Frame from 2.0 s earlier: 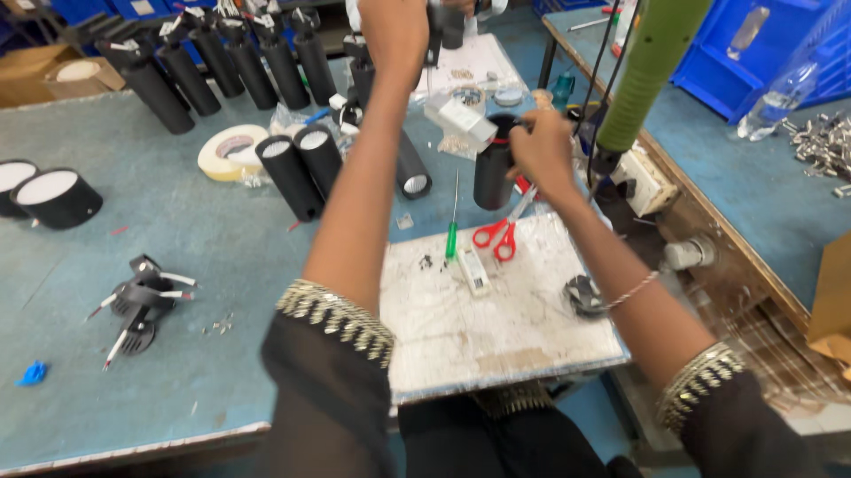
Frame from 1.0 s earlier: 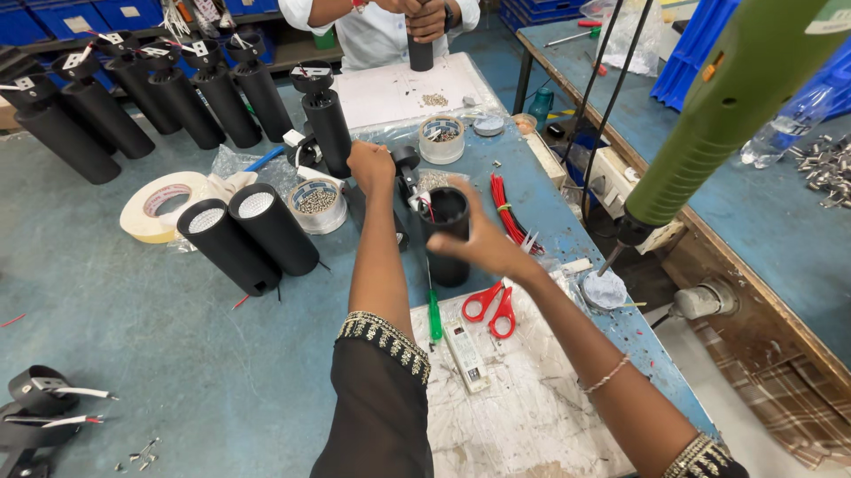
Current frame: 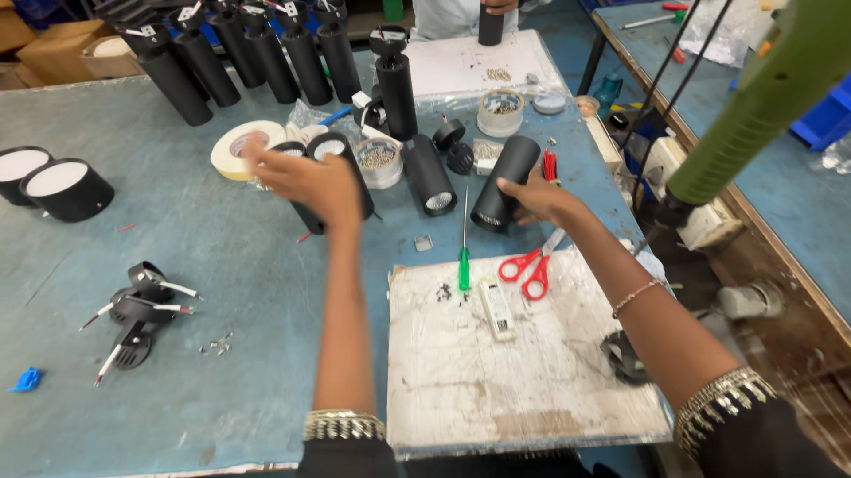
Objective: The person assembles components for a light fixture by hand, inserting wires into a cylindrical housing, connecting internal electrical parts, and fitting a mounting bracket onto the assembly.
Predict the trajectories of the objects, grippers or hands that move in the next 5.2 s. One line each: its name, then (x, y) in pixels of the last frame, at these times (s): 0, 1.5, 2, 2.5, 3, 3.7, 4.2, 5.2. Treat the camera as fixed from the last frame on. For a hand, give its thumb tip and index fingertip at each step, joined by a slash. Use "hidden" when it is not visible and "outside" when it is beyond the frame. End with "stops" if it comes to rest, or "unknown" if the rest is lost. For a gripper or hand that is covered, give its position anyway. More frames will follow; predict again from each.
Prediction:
black cylindrical housing: (303, 206) (408, 397) (404, 404) (407, 415) (406, 413) (423, 397) (430, 393) (403, 391)
white LED driver: (497, 311) (497, 311) (497, 311) (498, 317) (536, 363) (560, 396) (560, 396) (537, 398)
left hand: (319, 160)/(262, 135) (399, 386)/(359, 390) (411, 427)/(359, 409) (482, 431)/(481, 405) (479, 424)/(478, 409) (440, 414)/(402, 373) (438, 441)/(409, 383) (469, 422)/(478, 404)
right hand: (498, 182)/(538, 162) (502, 410)/(488, 393) (480, 429)/(468, 400) (500, 326)/(512, 308) (540, 390)/(538, 353) (505, 421)/(486, 384) (497, 415)/(488, 416) (522, 422)/(525, 393)

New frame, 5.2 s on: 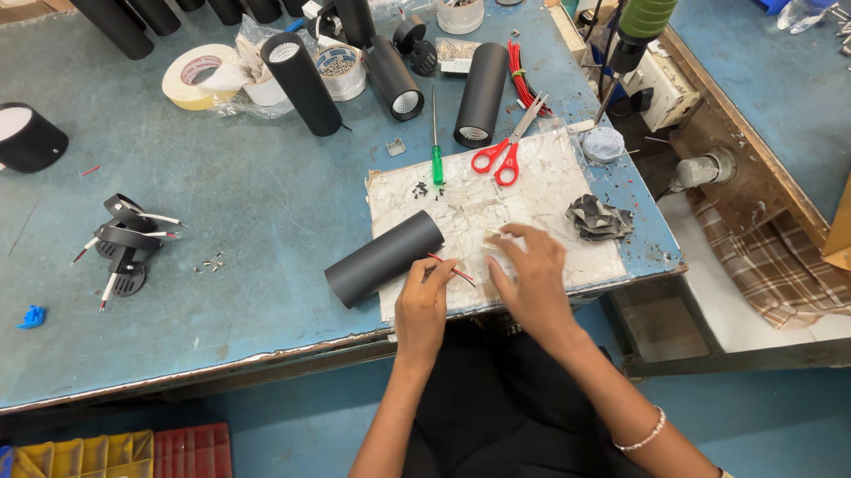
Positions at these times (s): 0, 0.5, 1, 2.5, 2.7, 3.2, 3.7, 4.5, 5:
white LED driver: (503, 244) (497, 258) (502, 255) (500, 255) (497, 258) (507, 260) stops
green-handled screwdriver: (436, 149) (436, 149) (437, 151) (558, 277) (556, 280) (562, 278) (558, 281) (559, 282) (563, 262)
right hand: (492, 266)/(492, 241) (492, 279)/(479, 256) (453, 184)/(426, 173) (519, 271)/(516, 233) (517, 272)/(512, 237) (521, 275)/(519, 241) (517, 279)/(515, 245) (520, 278)/(518, 242) (520, 254)/(517, 223)

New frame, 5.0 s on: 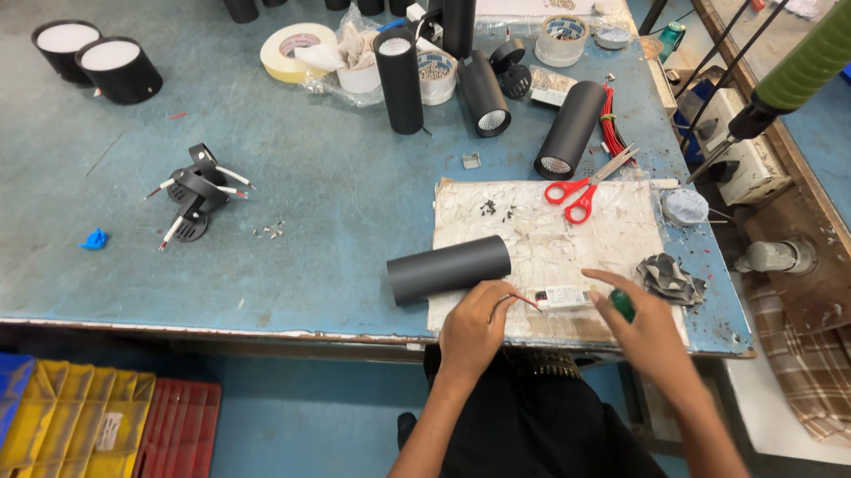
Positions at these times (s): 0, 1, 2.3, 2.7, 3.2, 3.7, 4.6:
black cylindrical housing: (484, 94) (484, 94) (481, 94) (490, 62) (486, 7) (492, 9) outside
green-handled screwdriver: (629, 315) (540, 92) (504, 75) (535, 100) (530, 48) (542, 45) (485, 1)
grey LED driver with wires: hidden (412, 7) (412, 7) (444, 35) (445, 12) (449, 27) outside
black mounting bracket: hidden (424, 18) (424, 18) (424, 18) (421, 23) (409, 30) (414, 31)
right hand: (588, 296)/(590, 264) (514, 82)/(513, 69) (468, 90)/(501, 88) (486, 46)/(501, 69) outside/(492, 9) outside/(506, 8) outside

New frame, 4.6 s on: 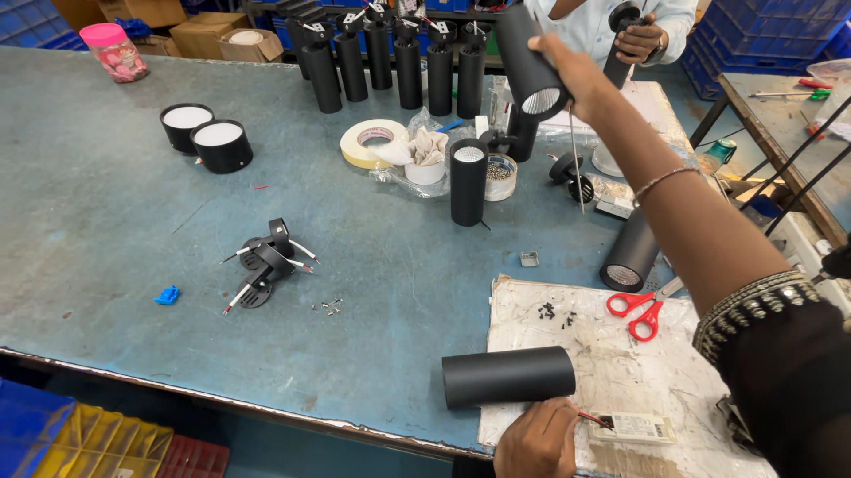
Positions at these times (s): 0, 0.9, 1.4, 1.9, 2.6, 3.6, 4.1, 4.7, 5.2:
black cylindrical housing: (531, 62) (686, 190) outside outside outside outside outside outside hidden
green-handled screwdriver: (570, 126) (727, 294) outside outside outside outside outside outside outside
grey LED driver with wires: (500, 104) (604, 185) (721, 278) (719, 283) (789, 330) outside outside outside outside
black mounting bracket: (496, 141) (612, 286) (738, 442) (738, 442) (738, 442) (738, 442) (738, 442) (723, 431) (471, 347)
white wire sleeve: hidden hidden outside outside outside outside outside outside (509, 363)
left hand: (571, 423)/(573, 411) (575, 407)/(565, 379) (621, 340)/(592, 278) (721, 423)/(698, 354) (725, 376)/(718, 360) (744, 412)/(729, 401) outside (715, 429)/(703, 403) (463, 357)/(439, 345)

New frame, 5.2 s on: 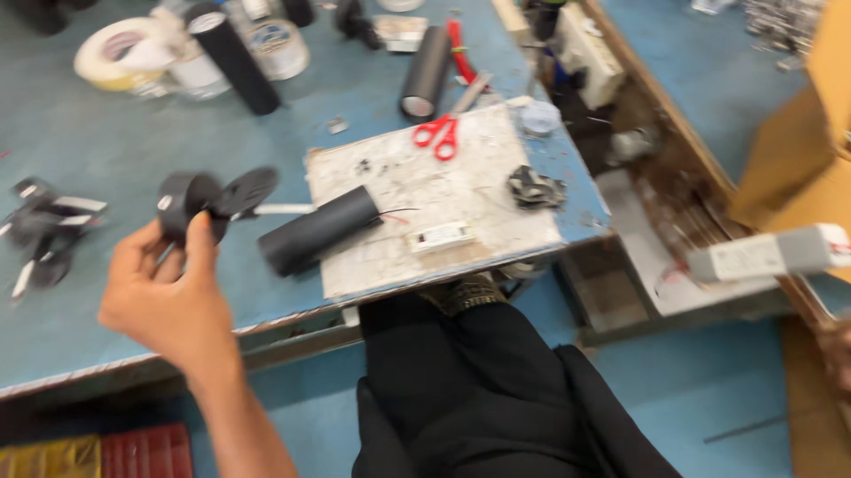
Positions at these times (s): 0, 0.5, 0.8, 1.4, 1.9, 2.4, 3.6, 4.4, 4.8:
black cylindrical housing: hidden hidden hidden (594, 226) (493, 183) (485, 187) stops
green-handled screwdriver: (758, 428) (705, 334) (679, 288) (637, 214) (518, 177) (540, 191) (536, 207) (578, 140) (347, 69)
grey LED driver with wires: (767, 255) (662, 236) (612, 183) (464, 192) (414, 160) (405, 166) (406, 164) (402, 166) (386, 167)
black mounting bracket: (213, 202) (174, 248) (170, 257) stops
white wire sleeve: (283, 208) (223, 256) (218, 262) stops
left hand: (204, 213)/(179, 212) (153, 253)/(126, 252) (364, 256)/(318, 184) (375, 215)/(395, 233) (334, 199)/(343, 206) (315, 195)/(326, 196) (308, 192)/(330, 192) (310, 193)/(327, 199) (300, 198)/(318, 202)
right hand: (718, 274)/(671, 241) (541, 236)/(537, 207) (613, 232)/(600, 211) (597, 242)/(605, 212) (478, 195)/(515, 195) (500, 195)/(515, 178) (495, 213)/(515, 181) (544, 152)/(534, 124) (319, 100)/(290, 94)

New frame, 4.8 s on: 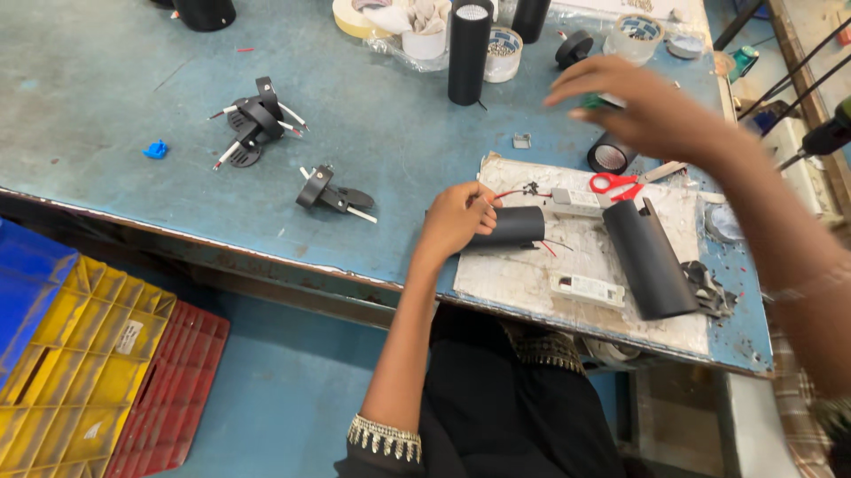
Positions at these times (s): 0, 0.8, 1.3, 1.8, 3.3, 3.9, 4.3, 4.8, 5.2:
green-handled screwdriver: (601, 104) (543, 126) stops
black mounting bracket: (331, 193) (331, 193) (331, 193) (331, 193) (331, 193) (364, 213) (389, 223) (329, 205) (341, 202)
black mounting bracket: (251, 134) (251, 134) (251, 134) (253, 129) (451, 154) stops
white wire sleeve: (362, 215) (362, 215) (362, 215) (362, 215) (362, 215) (392, 235) (412, 239) (439, 245) (469, 252)
left hand: (486, 195)/(497, 205) (489, 189)/(495, 195) (296, 125)/(291, 114) (246, 145)/(238, 141) (356, 176)/(312, 147) (351, 216)/(335, 209) (374, 228)/(360, 215) (321, 214)/(307, 212) (337, 198)/(313, 186)
right hand: (577, 122)/(554, 107) (512, 199)/(492, 181) (510, 210)/(506, 200) (510, 210)/(505, 198) (514, 206)/(510, 198) (393, 247)/(403, 238) (413, 254)/(417, 256) (476, 281)/(481, 297) (521, 279)/(503, 277)

